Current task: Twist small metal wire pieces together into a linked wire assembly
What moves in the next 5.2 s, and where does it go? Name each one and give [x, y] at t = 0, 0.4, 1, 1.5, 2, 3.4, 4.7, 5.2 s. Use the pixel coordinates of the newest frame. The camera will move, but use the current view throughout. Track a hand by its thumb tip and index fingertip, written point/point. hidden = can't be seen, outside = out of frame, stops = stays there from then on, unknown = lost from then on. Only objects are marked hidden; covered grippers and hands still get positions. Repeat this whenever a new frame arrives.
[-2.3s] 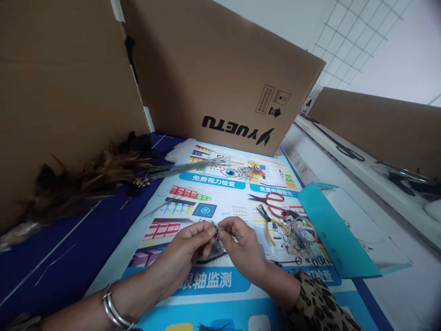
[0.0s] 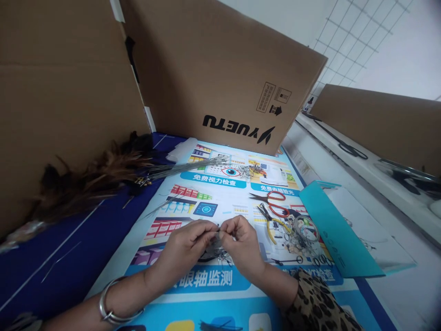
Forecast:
tangled bunch of small silver wire clips: [215, 247] [214, 248] [214, 245] [215, 243] [216, 241] [212, 245] [207, 225] [212, 220]
left hand: [213, 233]/[219, 232] [213, 231]/[215, 237] [214, 230]/[212, 237] [205, 215]/[201, 223] [193, 208]/[193, 211] [210, 215]/[211, 220] [204, 210]/[207, 205] [203, 215]/[204, 213]
right hand: [223, 235]/[229, 234] [222, 235]/[229, 237] [222, 239]/[220, 233] [225, 238]/[219, 233] [229, 237]/[223, 232] [221, 235]/[220, 234] [215, 237]/[214, 230] [221, 227]/[222, 224]

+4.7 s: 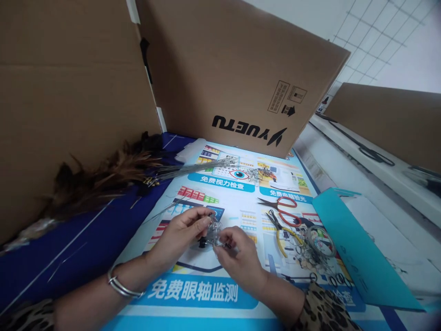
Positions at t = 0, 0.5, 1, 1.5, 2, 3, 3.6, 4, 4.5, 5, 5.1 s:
left hand: [210, 218]/[213, 212] [209, 223]/[210, 221] [216, 232]/[218, 232] [211, 227]/[216, 223] [209, 221]/[211, 221] [210, 224]/[210, 225] [206, 223]/[207, 220] [205, 221]/[204, 217] [206, 220]/[206, 221] [212, 225]/[216, 229] [213, 226]/[217, 231]
right hand: [220, 248]/[220, 239] [227, 237]/[229, 233] [226, 242]/[226, 235] [224, 246]/[224, 242] [232, 236]/[235, 224] [244, 233]/[233, 213] [241, 234]/[228, 225] [228, 251]/[214, 243] [216, 267]/[202, 255] [228, 237]/[232, 224] [229, 236]/[231, 222]

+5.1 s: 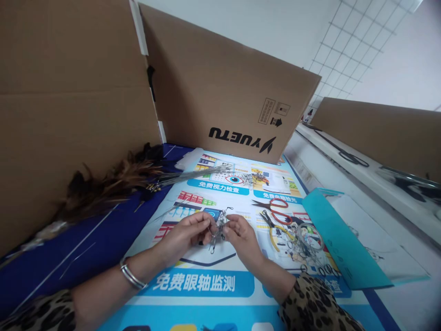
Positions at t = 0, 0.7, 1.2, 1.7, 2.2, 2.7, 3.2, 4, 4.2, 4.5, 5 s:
tangled bunch of small silver wire clips: [218, 228] [222, 232] [225, 231] [220, 233] [223, 236] [217, 236] [216, 232] [215, 231] [216, 233] [217, 232] [214, 235]
left hand: [211, 221]/[214, 225] [215, 229]/[212, 226] [215, 233]/[215, 232] [208, 224]/[212, 221] [215, 237]/[223, 231] [214, 230]/[212, 235] [209, 221]/[206, 225] [205, 222]/[207, 224] [205, 230]/[214, 224] [204, 225]/[204, 228] [203, 220]/[203, 228]
right hand: [226, 230]/[227, 219] [227, 227]/[228, 227] [233, 221]/[234, 221] [233, 222]/[235, 221] [230, 222]/[231, 223] [228, 222]/[229, 224] [235, 217]/[234, 221] [230, 223]/[228, 228] [232, 222]/[231, 227] [234, 221]/[234, 222] [232, 229]/[228, 221]

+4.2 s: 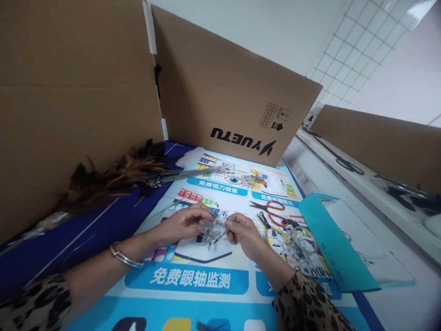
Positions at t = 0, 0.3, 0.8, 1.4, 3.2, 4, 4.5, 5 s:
tangled bunch of small silver wire clips: [214, 231] [215, 230] [212, 232] [219, 241] [214, 243] [214, 241] [213, 248] [219, 252]
left hand: [204, 227]/[213, 223] [203, 223]/[203, 226] [203, 218]/[202, 225] [210, 223]/[212, 231] [197, 247]/[198, 236] [200, 236]/[200, 235] [196, 241]/[201, 246] [207, 254]/[214, 262]
right hand: [230, 221]/[229, 226] [232, 220]/[231, 222] [230, 227]/[226, 220] [236, 229]/[230, 225] [231, 231]/[233, 231] [229, 231]/[232, 230] [225, 239]/[228, 234] [224, 243]/[232, 238]

